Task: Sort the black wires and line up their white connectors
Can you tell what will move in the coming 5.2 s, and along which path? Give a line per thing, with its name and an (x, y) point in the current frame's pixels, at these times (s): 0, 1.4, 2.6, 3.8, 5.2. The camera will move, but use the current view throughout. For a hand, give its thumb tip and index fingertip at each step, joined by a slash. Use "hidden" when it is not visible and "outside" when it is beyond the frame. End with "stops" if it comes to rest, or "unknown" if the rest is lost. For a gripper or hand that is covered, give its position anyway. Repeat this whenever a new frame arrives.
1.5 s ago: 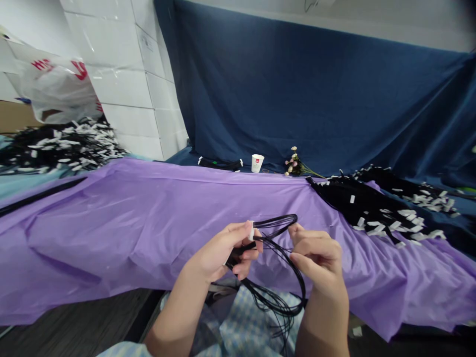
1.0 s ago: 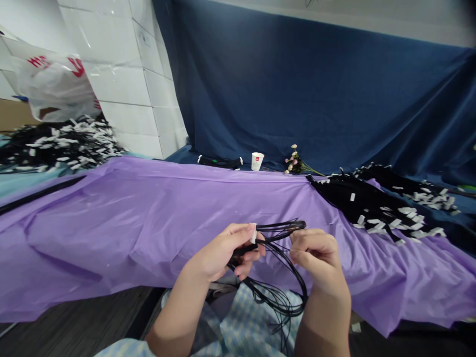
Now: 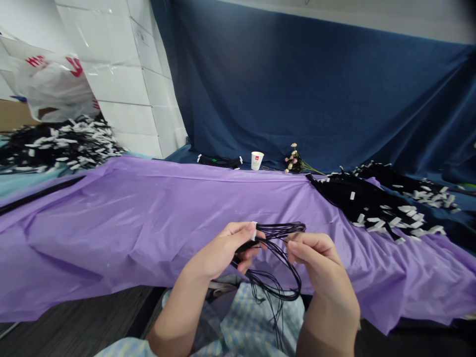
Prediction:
black wire harness with white connectors: (271, 244) (266, 239) (261, 220) (255, 212) (267, 229)
left hand: (258, 223)/(263, 240) (255, 223)/(262, 243) (236, 203)/(249, 219) (227, 199)/(239, 211) (246, 209)/(253, 230)
right hand: (286, 242)/(290, 265) (274, 237)/(268, 243) (262, 237)/(263, 244) (249, 240)/(246, 244) (359, 224)/(338, 225)

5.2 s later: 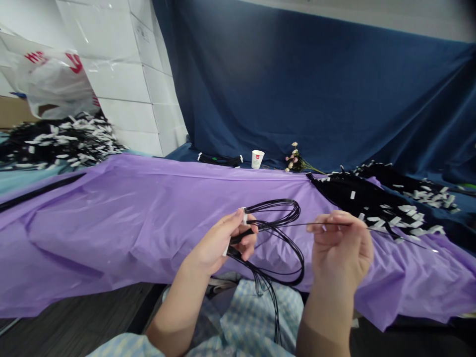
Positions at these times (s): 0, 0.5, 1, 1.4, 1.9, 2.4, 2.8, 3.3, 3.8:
black wire harness with white connectors: (268, 227) (270, 234) (268, 239) (269, 240) (270, 241) (269, 243) (267, 241) (263, 232) (260, 236)
left hand: (246, 206)/(253, 228) (252, 213)/(259, 233) (258, 221)/(263, 236) (259, 224)/(266, 239) (262, 229)/(254, 251) (263, 231)/(262, 255) (262, 232)/(261, 255) (242, 215)/(252, 229) (230, 217)/(244, 241)
right hand: (359, 222)/(338, 223) (291, 235)/(294, 236) (281, 237)/(279, 243) (282, 239)/(280, 249) (281, 241)/(284, 253) (276, 241)/(274, 246) (274, 241)/(270, 248) (291, 231)/(292, 225) (249, 257)/(249, 264)

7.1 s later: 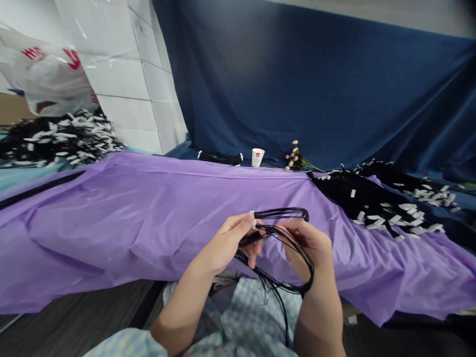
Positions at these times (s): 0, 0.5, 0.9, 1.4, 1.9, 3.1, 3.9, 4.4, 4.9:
left hand: (256, 212)/(264, 232) (251, 207)/(257, 226) (252, 207)/(257, 221) (253, 212)/(258, 236) (256, 218)/(262, 234) (260, 220)/(264, 242) (260, 220)/(262, 245) (243, 219)/(257, 229) (238, 220)/(253, 231)
right hand: (277, 229)/(275, 234) (319, 233)/(314, 232) (363, 228)/(342, 224) (292, 237)/(288, 235) (285, 236)/(282, 238) (285, 233)/(284, 240) (272, 230)/(268, 231) (293, 216)/(290, 216) (250, 249)/(250, 251)

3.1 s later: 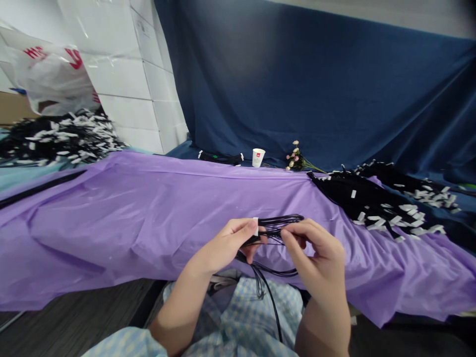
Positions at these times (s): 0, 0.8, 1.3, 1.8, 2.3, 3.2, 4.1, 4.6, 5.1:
black wire harness with white connectors: (271, 235) (268, 235) (269, 231) (269, 234) (271, 237) (269, 225) (269, 226) (273, 231) (272, 235)
left hand: (261, 220)/(265, 242) (261, 220)/(263, 245) (243, 219)/(257, 229) (239, 220)/(253, 231) (241, 223)/(256, 230) (243, 209)/(254, 219) (250, 207)/(257, 233) (254, 213)/(259, 237) (260, 222)/(260, 243)
right hand: (286, 233)/(284, 240) (273, 229)/(269, 231) (294, 216)/(291, 216) (251, 249)/(250, 251) (248, 250)/(239, 236) (318, 243)/(314, 254) (344, 223)/(321, 222) (399, 251)/(385, 226) (284, 236)/(286, 242)

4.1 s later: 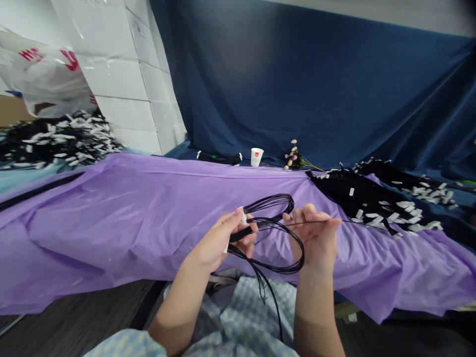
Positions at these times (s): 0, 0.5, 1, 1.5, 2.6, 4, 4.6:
black wire harness with white connectors: (266, 224) (270, 229) (269, 233) (269, 235) (268, 237) (261, 229) (264, 245)
left hand: (246, 207)/(254, 231) (250, 212)/(256, 236) (257, 221)/(257, 242) (256, 223)/(256, 247) (260, 229)/(252, 254) (227, 222)/(251, 227) unknown
right hand: (339, 220)/(317, 220) (392, 246)/(379, 222) (281, 234)/(283, 240) (278, 235)/(280, 245) (277, 233)/(274, 237) (248, 251)/(244, 253) (253, 253)/(243, 246)

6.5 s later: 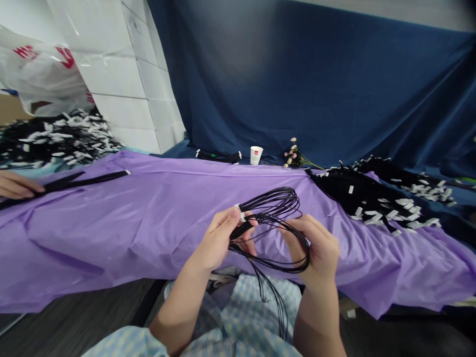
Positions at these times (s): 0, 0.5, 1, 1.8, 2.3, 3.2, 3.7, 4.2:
black wire harness with white connectors: (268, 221) (270, 225) (270, 229) (271, 233) (269, 236) stops
left hand: (242, 209)/(253, 223) (249, 211)/(256, 232) (247, 211)/(254, 233) (255, 218)/(254, 239) (257, 222)/(252, 248) (257, 220)/(254, 244) stops
right hand: (283, 229)/(280, 229) (282, 221)/(279, 227) (320, 248)/(315, 242) (291, 231)/(289, 228) (281, 232)/(276, 232) (280, 234)/(274, 234) (277, 231)/(272, 232) (275, 230)/(270, 231)

